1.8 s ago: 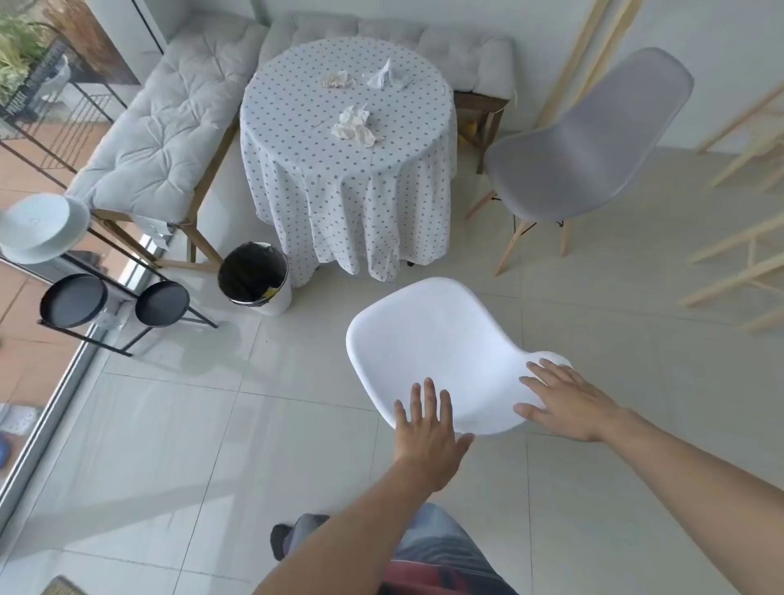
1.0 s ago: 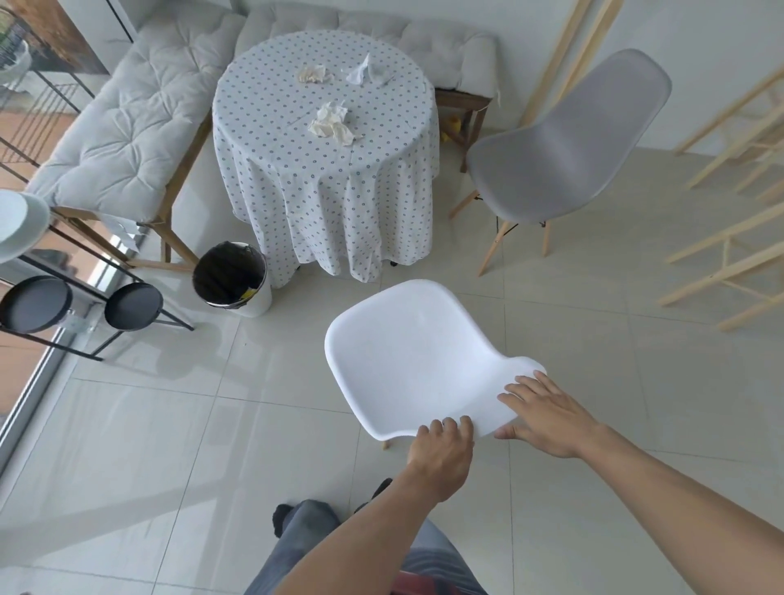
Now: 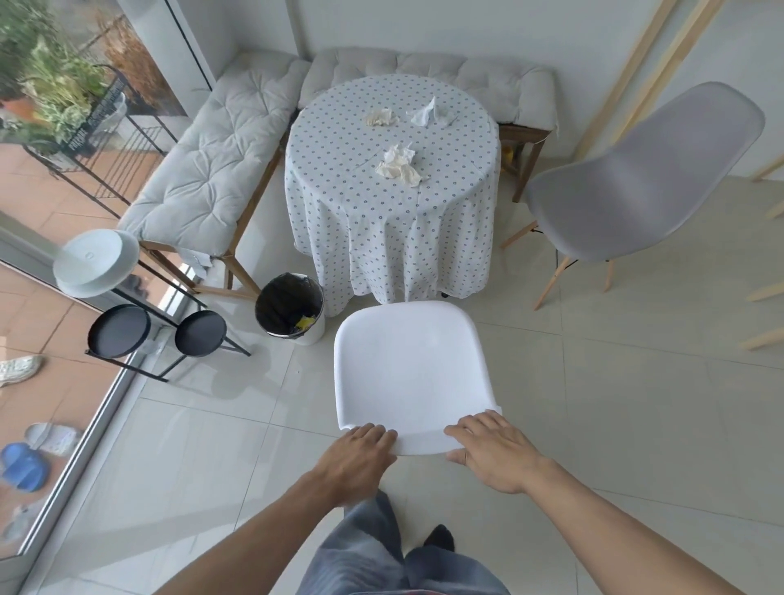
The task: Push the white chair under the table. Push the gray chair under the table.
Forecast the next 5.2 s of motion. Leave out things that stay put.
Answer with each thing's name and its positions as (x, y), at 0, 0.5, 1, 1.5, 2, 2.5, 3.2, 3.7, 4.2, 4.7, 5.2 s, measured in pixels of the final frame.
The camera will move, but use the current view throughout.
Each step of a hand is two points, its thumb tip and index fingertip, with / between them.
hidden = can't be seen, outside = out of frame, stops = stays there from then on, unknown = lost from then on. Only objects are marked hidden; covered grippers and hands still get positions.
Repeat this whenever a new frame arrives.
white chair: (413, 374) (375, 319) (379, 272) (386, 255) (387, 253) (428, 246) stops
left hand: (393, 452)/(392, 436) (353, 373)/(345, 367) (356, 307)/(344, 306) (354, 275)/(343, 272) (349, 257)/(346, 254) (369, 242)/(365, 233) (552, 232)/(546, 214) (677, 205)/(669, 186) (682, 138)/(672, 126) (652, 108)/(634, 100) (673, 119)/(643, 121)
right hand: (451, 451)/(451, 430) (391, 375)/(402, 365) (383, 310)/(393, 304) (381, 278)/(386, 276) (380, 259)/(386, 259) (401, 246)/(416, 243) (605, 240)/(617, 240) (735, 224)/(748, 223) (745, 136)/(755, 135) (708, 95)/(705, 95) (706, 92)/(688, 94)

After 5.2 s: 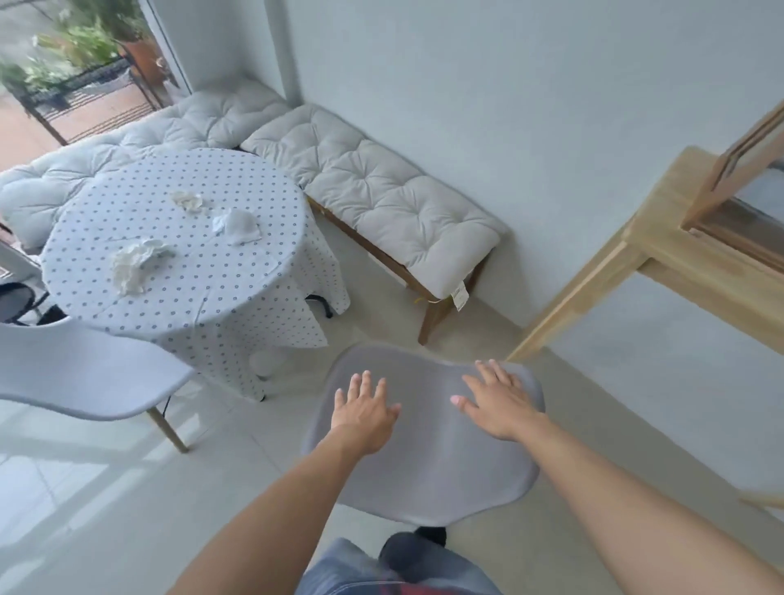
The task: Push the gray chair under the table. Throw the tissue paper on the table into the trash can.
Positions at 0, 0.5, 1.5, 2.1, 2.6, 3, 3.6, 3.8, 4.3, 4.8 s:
gray chair: (423, 436) (423, 436) (412, 423) (391, 406) (361, 373) (338, 340) (322, 312) (321, 327) stops
left hand: (394, 401)/(378, 375) (424, 472)/(400, 444) (541, 446)/(516, 463) (503, 426)/(481, 441) (444, 395)/(424, 407) (398, 356)/(381, 367) (359, 309)/(345, 329) (327, 309)/(319, 325) (196, 319)/(176, 309) (97, 336)/(76, 325)
right hand: (458, 394)/(468, 374) (480, 445)/(483, 419) (513, 410)/(517, 409) (497, 403)/(496, 399) (452, 385)/(447, 370) (408, 345)/(413, 336) (371, 305)/(378, 299) (349, 287)/(349, 283) (253, 292)/(261, 279) (195, 266)/(197, 253)

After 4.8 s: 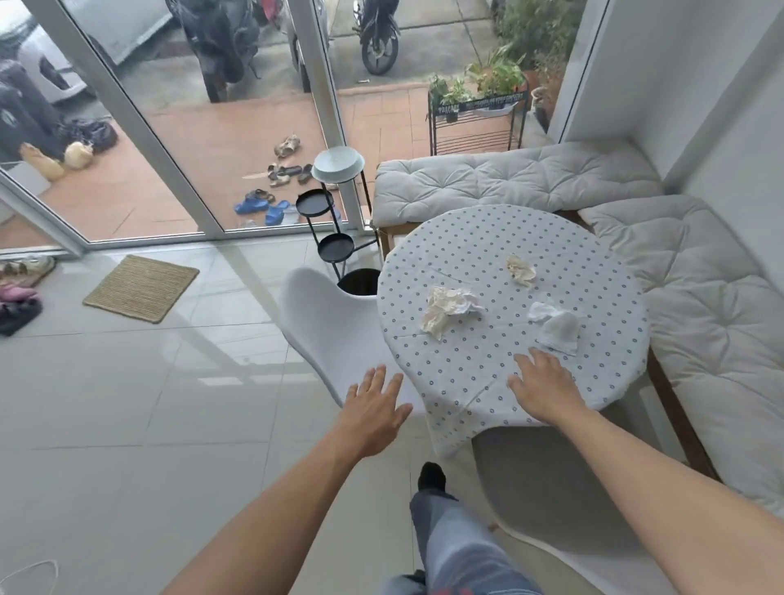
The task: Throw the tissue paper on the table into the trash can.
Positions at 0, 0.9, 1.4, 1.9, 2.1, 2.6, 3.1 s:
large crumpled cream tissue: (450, 310) (456, 299) (436, 309) (371, 267) (360, 255) (332, 247) (347, 272)
crumpled white tissue: (555, 326) (546, 315) (518, 263) (503, 273) (480, 258) (386, 228) (359, 272)
small crumpled beige tissue: (521, 271) (521, 271) (521, 271) (500, 274) (478, 259) (386, 229) (366, 261)
left hand: (407, 401)/(396, 370) (451, 309)/(472, 290) (418, 287)/(427, 294) (362, 255)/(367, 260) (347, 243)/(353, 250) (316, 238)/(323, 243) (334, 262)/(339, 267)
right hand: (514, 376)/(519, 356) (551, 329)/(543, 320) (525, 272)/(519, 263) (509, 276)/(508, 276) (487, 259)/(483, 260) (392, 229)/(389, 230) (367, 265)/(366, 265)

